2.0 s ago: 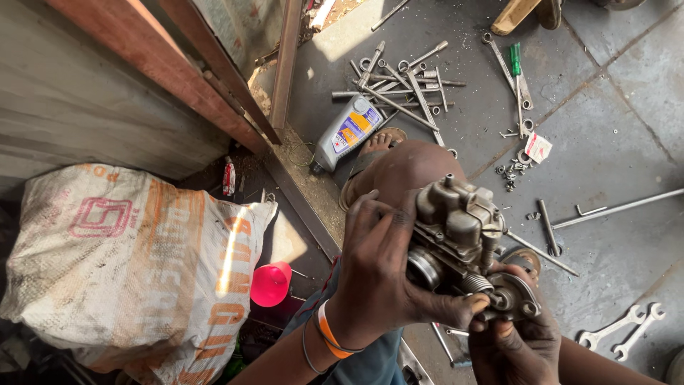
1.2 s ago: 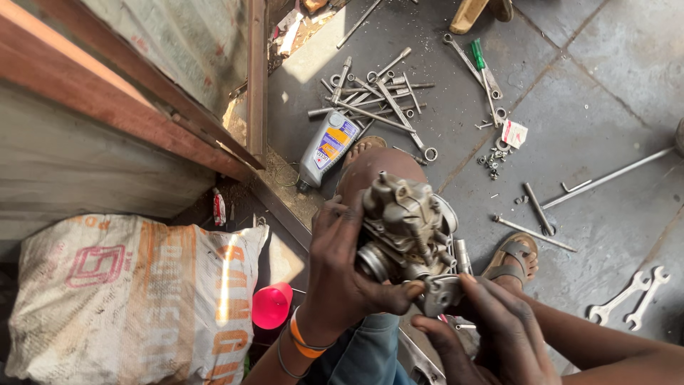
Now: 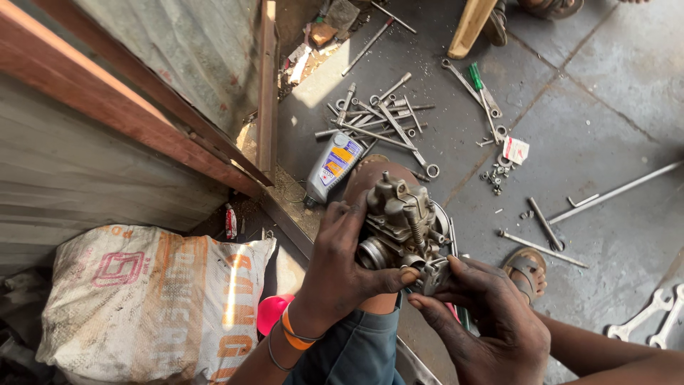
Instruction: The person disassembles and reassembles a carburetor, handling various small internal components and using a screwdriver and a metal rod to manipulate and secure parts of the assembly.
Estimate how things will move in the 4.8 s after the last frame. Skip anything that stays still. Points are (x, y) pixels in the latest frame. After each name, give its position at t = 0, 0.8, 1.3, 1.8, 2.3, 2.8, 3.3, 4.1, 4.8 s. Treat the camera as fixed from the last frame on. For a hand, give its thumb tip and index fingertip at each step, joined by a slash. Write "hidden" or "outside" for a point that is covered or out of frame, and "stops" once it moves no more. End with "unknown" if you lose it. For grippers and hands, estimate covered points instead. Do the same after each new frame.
metal carburetor body: (400, 227) (407, 233) (395, 222) (403, 222) (394, 223) (395, 226) (385, 223) (389, 235) (381, 322)
metal throttle lever plate: (435, 278) (444, 287) (441, 271) hidden hidden hidden (459, 283) hidden hidden
left hand: (418, 292)/(371, 193) (425, 298)/(383, 195) (417, 286)/(381, 184) (427, 287)/(385, 186) (405, 305)/(381, 193) (412, 279)/(375, 181) (417, 281)/(351, 177) (410, 297)/(376, 200) (398, 382)/(347, 288)
right hand: (427, 299)/(451, 260) (432, 297)/(459, 269) (436, 278)/(448, 245) (441, 297)/(428, 255) (429, 301)/(415, 257) (419, 283)/(422, 254) (418, 282)/(436, 248) (445, 323)/(419, 264) (421, 372)/(430, 338)

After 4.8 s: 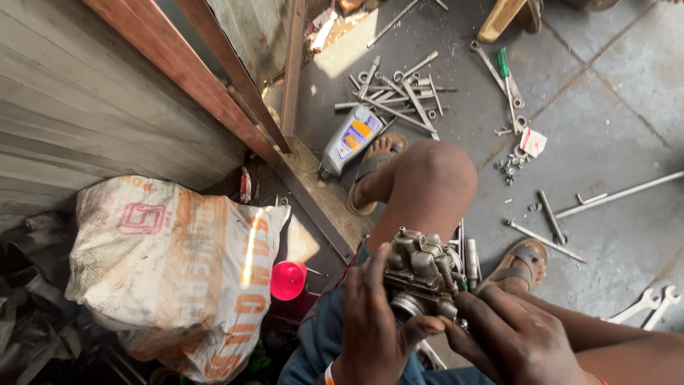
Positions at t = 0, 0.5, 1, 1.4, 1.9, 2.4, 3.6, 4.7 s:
metal carburetor body: (419, 274) (428, 270) (445, 262) (452, 258) (446, 260) (452, 259) (446, 256) (445, 257)
metal throttle lever plate: hidden hidden (477, 321) (485, 324) (540, 340) (514, 331) (469, 315) (459, 313)
left hand: (441, 327)/(380, 244) (447, 331)/(442, 302) (451, 307)/(462, 292) (456, 314)/(466, 286) (461, 317)/(461, 297) (463, 318)/(467, 294) (452, 307)/(463, 281) (442, 303)/(459, 277)
right hand: (450, 325)/(462, 293) (449, 329)/(455, 302) (452, 326)/(459, 305) (461, 335)/(468, 305) (577, 342)/(513, 321) (517, 347)/(502, 300) (479, 329)/(490, 282) (463, 344)/(470, 308)

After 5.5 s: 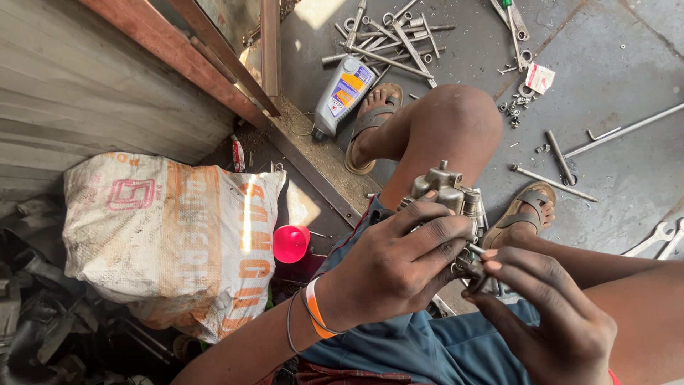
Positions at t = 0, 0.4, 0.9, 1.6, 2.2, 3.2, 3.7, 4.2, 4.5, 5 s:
metal carburetor body: (441, 214) (439, 210) (434, 207) (432, 203) (430, 204) (431, 207) (428, 202) (427, 211) stops
metal throttle lever plate: (480, 274) (511, 280) (507, 262) (478, 267) (467, 278) (471, 277) (473, 266) (446, 268) stops
left hand: (453, 268)/(466, 236) (454, 269)/(463, 240) (449, 264)/(460, 234) (447, 261)/(457, 229) (442, 265)/(455, 227) (442, 260)/(451, 235) (440, 274)/(450, 237) (433, 262)/(437, 233) (435, 269)/(441, 235) (434, 269)/(440, 234)
right hand: (473, 293)/(491, 265) (548, 274)/(508, 251) (529, 257)/(497, 236) (494, 279)/(484, 249) (492, 279)/(480, 258) (492, 273)/(474, 248) (496, 260)/(487, 236) (471, 274)/(466, 242) (465, 273)/(462, 240) (466, 266)/(455, 233)

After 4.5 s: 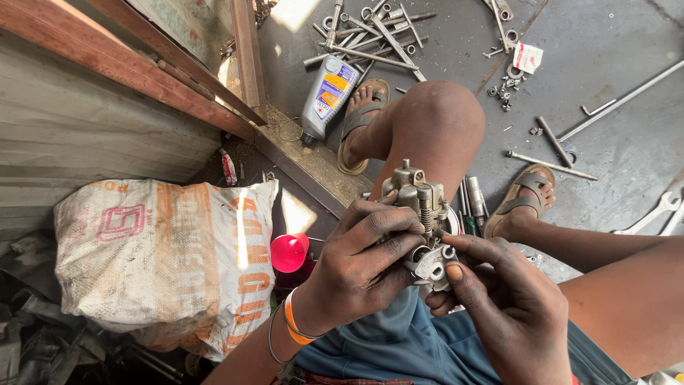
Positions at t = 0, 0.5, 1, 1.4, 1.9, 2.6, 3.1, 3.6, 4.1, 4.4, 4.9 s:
metal carburetor body: (411, 209) (412, 209) (417, 208) (418, 210) (415, 209) (421, 207) (433, 208) (437, 206) (431, 208) (425, 212) (435, 244)
metal throttle lever plate: (433, 266) (428, 264) (434, 260) (431, 264) (430, 264) (430, 267) (478, 259) (478, 258) (469, 242) (476, 232) (457, 209)
left hand: (420, 269)/(423, 234) (419, 269)/(423, 234) (410, 265)/(420, 229) (413, 270)/(415, 234) (410, 262)/(415, 230) (418, 268)/(429, 234) (450, 274)/(457, 241) (455, 259)/(469, 236) (440, 261)/(458, 215) (430, 265)/(395, 172) (396, 200)/(427, 169)
right hand: (452, 271)/(448, 237) (451, 265)/(439, 231) (457, 253)/(423, 228) (464, 260)/(418, 234) (462, 272)/(420, 234) (463, 279)/(436, 240) (496, 262)/(485, 217) (498, 276)/(489, 225) (482, 272)/(467, 210) (483, 260)/(470, 198) (483, 244)/(468, 171)

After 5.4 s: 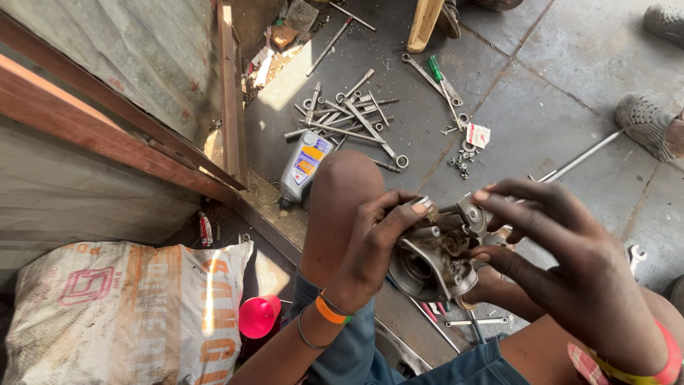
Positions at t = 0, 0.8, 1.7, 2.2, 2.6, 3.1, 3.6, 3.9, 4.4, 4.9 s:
metal carburetor body: (430, 255) (454, 282) (438, 277) (432, 272) (415, 272) (406, 271) (419, 253) (422, 245) (425, 243) (426, 249)
metal throttle lever plate: (472, 216) (487, 236) (467, 245) (472, 249) (458, 258) (451, 280) (457, 259) (460, 254) (466, 254) (486, 254)
left hand: (415, 205)/(430, 207) (437, 233)/(463, 251) (423, 229)/(439, 245) (424, 234)/(432, 227) (421, 240)/(422, 235) (422, 253)/(416, 239) (425, 247)/(417, 221) (431, 247)/(417, 209) (437, 247)/(422, 210) (429, 243)/(416, 216)
right hand: (483, 261)/(480, 195) (500, 235)/(483, 215) (478, 254)/(460, 226) (481, 275)/(470, 225) (471, 283)/(459, 240) (444, 297)/(452, 256) (444, 284)/(458, 259) (448, 274)/(455, 253) (466, 273)/(476, 229) (487, 267)/(483, 239)

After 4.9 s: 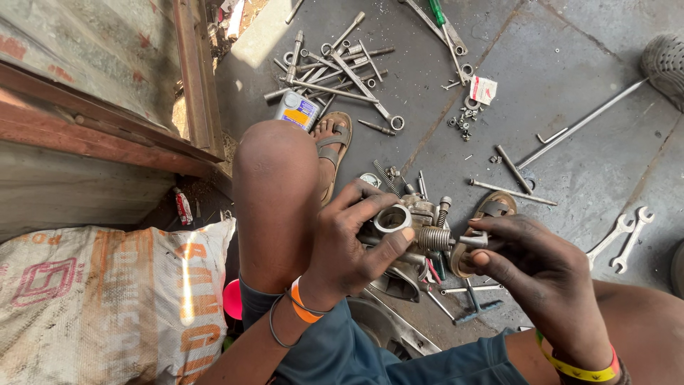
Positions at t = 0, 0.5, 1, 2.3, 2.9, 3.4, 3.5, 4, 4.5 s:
metal carburetor body: (406, 240) (406, 244) (404, 245) (341, 383) outside outside outside outside outside
metal throttle lever plate: (476, 242) (466, 253) (461, 249) hidden outside outside outside outside hidden
left hand: (408, 234)/(396, 199) (404, 228)/(399, 200) (409, 233)/(401, 200) (366, 344)/(372, 341) outside/(276, 384) outside outside outside outside
right hand: (476, 257)/(473, 224) (472, 274)/(471, 227) (469, 271)/(463, 235) (436, 376)/(421, 349) outside outside outside outside outside

